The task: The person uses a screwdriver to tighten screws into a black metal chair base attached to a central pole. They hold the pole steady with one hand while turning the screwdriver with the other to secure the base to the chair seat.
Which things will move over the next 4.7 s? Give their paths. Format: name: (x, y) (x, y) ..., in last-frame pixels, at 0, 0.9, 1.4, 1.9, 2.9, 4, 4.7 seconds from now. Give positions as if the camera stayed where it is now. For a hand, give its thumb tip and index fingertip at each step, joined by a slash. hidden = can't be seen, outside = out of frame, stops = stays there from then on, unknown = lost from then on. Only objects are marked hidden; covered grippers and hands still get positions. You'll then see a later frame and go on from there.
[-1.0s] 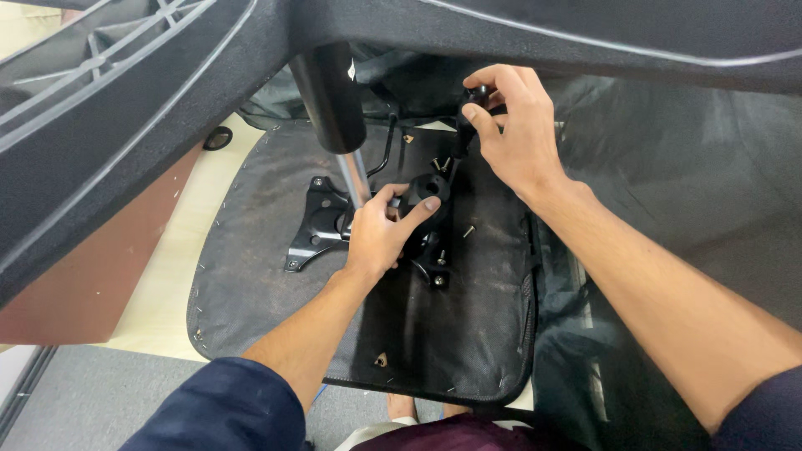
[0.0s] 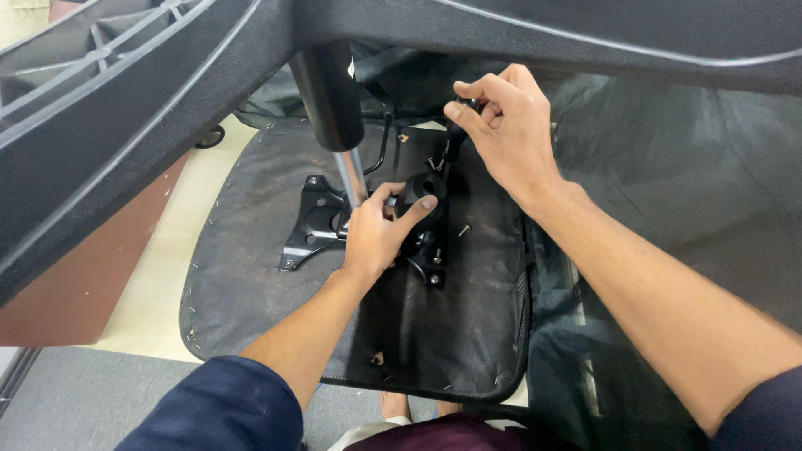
right hand: (451, 109)/(461, 94) (457, 109)/(460, 86) (452, 109)/(453, 86) (460, 110)/(456, 76) (453, 111)/(451, 78) (443, 118)/(444, 85) (456, 115)/(464, 86)

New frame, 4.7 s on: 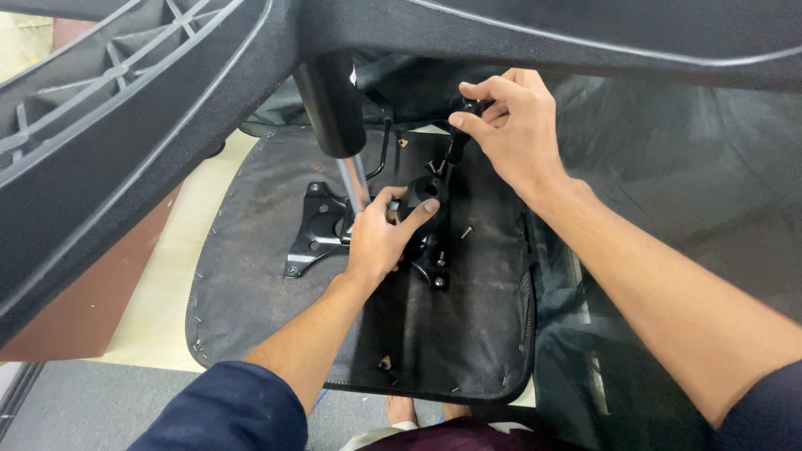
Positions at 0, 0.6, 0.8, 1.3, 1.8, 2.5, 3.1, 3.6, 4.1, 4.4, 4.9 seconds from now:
right hand: (456, 118)/(464, 90) (453, 120)/(461, 89) (459, 114)/(458, 83) (456, 112)/(467, 90) (459, 114)/(456, 84) (459, 113)/(463, 86) (460, 116)/(470, 95) (453, 126)/(449, 84) (453, 118)/(447, 81) (450, 122)/(453, 89) (462, 111)/(462, 78)

